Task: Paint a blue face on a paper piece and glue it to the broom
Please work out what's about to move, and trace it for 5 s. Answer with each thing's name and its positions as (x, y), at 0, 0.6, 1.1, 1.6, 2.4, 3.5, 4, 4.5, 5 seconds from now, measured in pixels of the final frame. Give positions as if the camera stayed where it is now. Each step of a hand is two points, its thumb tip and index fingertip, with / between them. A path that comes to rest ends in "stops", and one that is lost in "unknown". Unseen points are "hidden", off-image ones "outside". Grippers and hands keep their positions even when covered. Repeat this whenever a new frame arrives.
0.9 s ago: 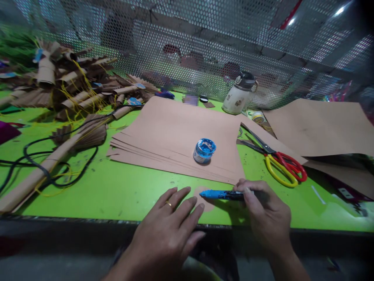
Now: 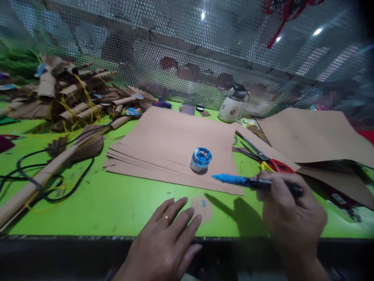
black pen with blue paint-covered tip: (256, 183) (214, 148) (235, 149) (239, 194) (231, 201) stops
right hand: (270, 177)/(264, 182) (209, 144)/(210, 148) (242, 140)/(241, 144) (250, 181)/(249, 188) (238, 196)/(237, 198) stops

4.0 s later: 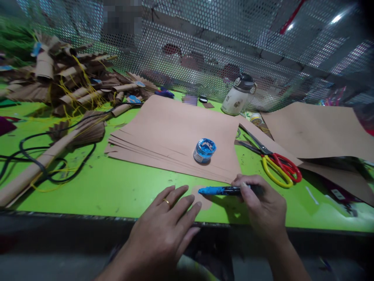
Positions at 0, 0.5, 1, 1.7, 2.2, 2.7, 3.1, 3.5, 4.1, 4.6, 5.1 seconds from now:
black pen with blue paint-covered tip: (231, 190) (230, 192) (230, 190) (230, 190) (240, 188) (243, 186) (235, 188) (237, 186) (230, 187) (228, 188) (227, 188)
right hand: (239, 185)/(237, 187) (236, 187)/(235, 189) (237, 185)/(236, 188) (236, 186)/(235, 189) (250, 182)/(248, 186) (254, 179)/(252, 183) (245, 181)/(241, 184) (247, 178)/(244, 182) (237, 183)/(235, 185) stops

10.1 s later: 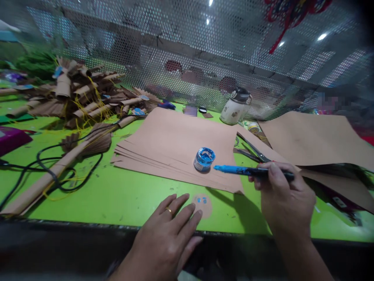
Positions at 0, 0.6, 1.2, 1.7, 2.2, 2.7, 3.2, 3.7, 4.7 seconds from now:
black pen with blue paint-covered tip: (254, 172) (217, 150) (243, 146) (225, 190) (223, 190) (226, 190) (230, 189) (225, 191) (222, 194)
right hand: (267, 165)/(263, 169) (216, 140)/(219, 147) (253, 133)/(252, 142) (232, 183)/(231, 189) (231, 184)/(229, 189) (233, 181)/(232, 188) (236, 182)/(235, 188) (232, 184)/(232, 189) (229, 187)/(228, 193)

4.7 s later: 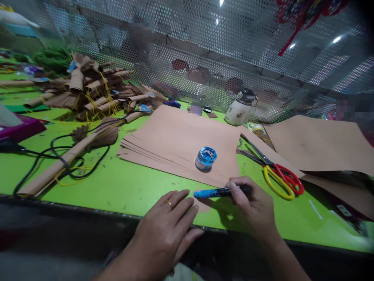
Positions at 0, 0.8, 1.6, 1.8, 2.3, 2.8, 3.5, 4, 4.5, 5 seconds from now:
black pen with blue paint-covered tip: (223, 192) (225, 190) (224, 191) (227, 192) (228, 193) (226, 193) (231, 190) (234, 190) (228, 200) (227, 200)
right hand: (230, 185)/(229, 191) (234, 183)/(231, 189) (232, 184)/(230, 191) (235, 183)/(232, 190) (236, 185)/(234, 192) (234, 186)/(232, 193) (240, 183)/(238, 186) (243, 186)/(242, 186) (239, 201)/(235, 198) (238, 200)/(233, 199)

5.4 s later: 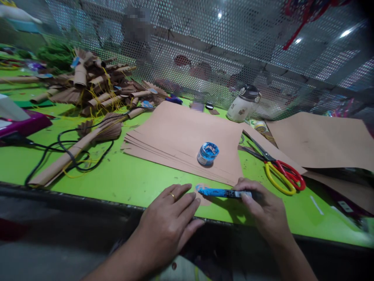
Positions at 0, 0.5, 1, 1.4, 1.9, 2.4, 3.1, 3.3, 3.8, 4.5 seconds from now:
black pen with blue paint-covered tip: (230, 194) (227, 193) (234, 193) (230, 193) (234, 191) (230, 182) (225, 179) (226, 179) (224, 181) (229, 179)
right hand: (241, 194)/(237, 193) (237, 193)/(233, 192) (244, 193)/(241, 193) (240, 193)/(237, 194) (245, 190)/(242, 190) (239, 174)/(238, 183) (232, 169)/(233, 183) (234, 169)/(234, 183) (232, 170)/(233, 184) (238, 169)/(239, 188)

